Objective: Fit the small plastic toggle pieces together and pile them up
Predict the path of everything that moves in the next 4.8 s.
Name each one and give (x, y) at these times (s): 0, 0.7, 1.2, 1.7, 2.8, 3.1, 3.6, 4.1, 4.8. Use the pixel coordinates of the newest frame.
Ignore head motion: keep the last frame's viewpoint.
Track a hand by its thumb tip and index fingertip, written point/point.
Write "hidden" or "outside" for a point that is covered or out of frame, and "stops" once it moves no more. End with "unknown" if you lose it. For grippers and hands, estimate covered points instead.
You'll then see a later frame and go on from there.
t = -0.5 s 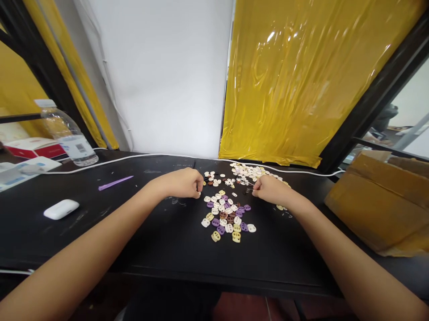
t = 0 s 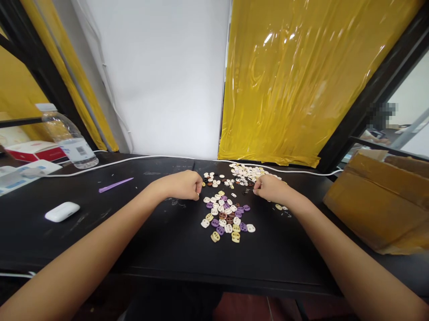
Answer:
white plastic toggle shell: hidden hidden (218, 183) (228, 184) (227, 185) (227, 183) (211, 177) hidden hidden
left hand: (195, 198)/(197, 196) (201, 200)/(198, 199) (219, 189)/(216, 188) (233, 185)/(230, 187) (233, 187)/(229, 189) (229, 185)/(229, 186) (206, 177)/(210, 177) (203, 182)/(203, 183) (202, 182)/(201, 187)

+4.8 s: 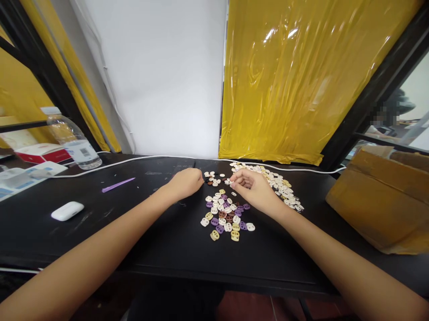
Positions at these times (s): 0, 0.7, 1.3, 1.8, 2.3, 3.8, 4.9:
left hand: (202, 181)/(201, 186) (223, 192)/(221, 193) (227, 197)/(224, 196) (231, 191)/(226, 188) (233, 195)/(225, 193) (233, 182)/(225, 191) (210, 188)/(203, 193)
right hand: (231, 185)/(231, 183) (230, 188)/(228, 184) (230, 189)/(227, 189) (232, 183)/(231, 180) (232, 185)/(230, 183) (230, 189)/(227, 183) (249, 173)/(244, 169)

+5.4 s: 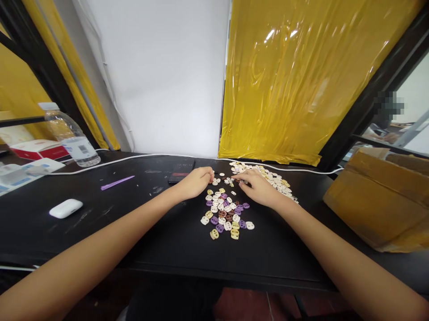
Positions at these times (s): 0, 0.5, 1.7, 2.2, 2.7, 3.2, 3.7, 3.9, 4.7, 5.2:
white oval toggle piece: (212, 177) (221, 176) (223, 180) (227, 187) (228, 182) (228, 184) (216, 175) (203, 193) (193, 187) (194, 189)
left hand: (208, 176)/(212, 182) (212, 178)/(223, 176) (225, 180)/(223, 178) (226, 191)/(228, 186) (229, 186)/(229, 183) (231, 188)/(227, 185) (215, 176)/(217, 177) (202, 192)/(206, 194) (190, 181)/(197, 183) (195, 190)/(194, 192)
right hand: (241, 184)/(230, 180) (237, 186)/(231, 184) (233, 181)/(230, 183) (231, 182)/(231, 182) (233, 181)/(231, 182) (232, 184)/(230, 186) (236, 178)/(232, 176) (239, 178)/(235, 176) (234, 182)/(230, 182) (237, 182)/(236, 186)

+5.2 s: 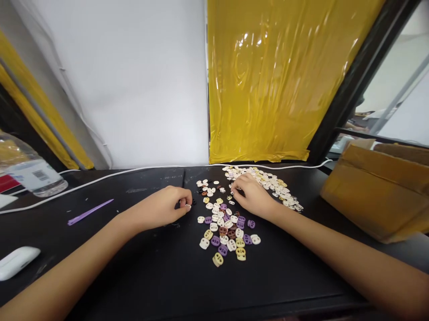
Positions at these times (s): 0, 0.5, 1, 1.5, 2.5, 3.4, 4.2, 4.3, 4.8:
white oval toggle piece: (188, 206) (205, 201) (223, 196) (224, 198) (224, 204) hidden hidden hidden hidden
small pale toggle insert: hidden (231, 192) (228, 191) (226, 192) (226, 202) hidden hidden hidden hidden
left hand: (190, 207)/(189, 209) (196, 206)/(195, 210) (229, 199)/(226, 193) (230, 202)/(222, 196) (230, 206)/(222, 205) (216, 213)/(222, 217) (185, 206)/(185, 205) (186, 208)/(185, 206) (190, 204)/(192, 202)
right hand: (235, 190)/(234, 195) (232, 192)/(232, 194) (230, 192)/(228, 191) (227, 194)/(228, 194) (224, 204)/(227, 206) (236, 189)/(228, 187) (237, 190)/(235, 196) (238, 190)/(235, 196) (235, 190)/(232, 195)

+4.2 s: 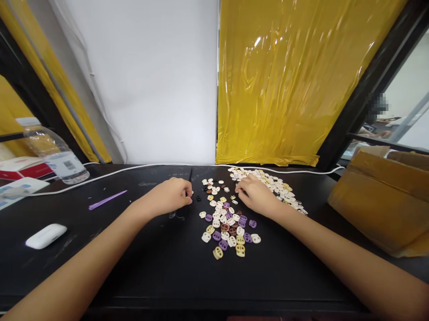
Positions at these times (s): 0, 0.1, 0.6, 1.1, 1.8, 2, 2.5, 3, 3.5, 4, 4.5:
white plastic toggle shell: hidden hidden (194, 196) (221, 202) (221, 204) (223, 205) (222, 205) (222, 201) (222, 202) (221, 204) hidden
small white toggle insert: hidden hidden (232, 190) (225, 198) (224, 201) (226, 203) (225, 203) (225, 194) (225, 197) hidden hidden
left hand: (190, 201)/(190, 200) (190, 203)/(190, 201) (194, 199)/(197, 198) (229, 208)/(224, 207) (228, 209)/(223, 211) (228, 209)/(225, 212) (226, 210)/(225, 212) (224, 205)/(227, 209) (224, 205)/(224, 211) (226, 206)/(223, 215) (223, 210)/(225, 218)
right hand: (240, 190)/(238, 196) (241, 190)/(238, 195) (238, 189)/(234, 193) (229, 199)/(226, 201) (229, 204)/(227, 208) (232, 205)/(229, 210) (230, 203)/(229, 208) (230, 198)/(225, 199) (228, 199)/(226, 202) (227, 203)/(226, 206) (226, 210)/(224, 212)

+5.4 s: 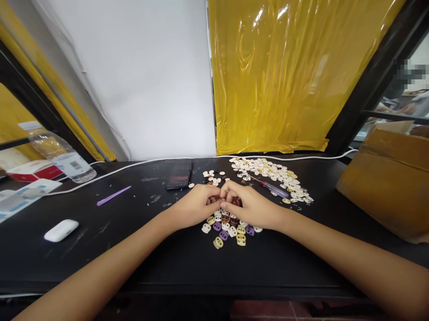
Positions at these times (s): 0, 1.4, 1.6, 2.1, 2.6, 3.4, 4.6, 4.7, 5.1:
left hand: (224, 202)/(224, 208) (222, 188)/(221, 190) (221, 188)/(221, 189) (222, 188)/(223, 189) (223, 188)/(222, 189) (226, 193)/(224, 190) stops
right hand: (225, 205)/(223, 201) (229, 214)/(219, 215) (228, 215)/(220, 217) (226, 215)/(221, 217) (229, 186)/(226, 187) (227, 188)/(230, 184) (228, 185)/(227, 186) (227, 186)/(229, 187) (225, 191)/(229, 191)

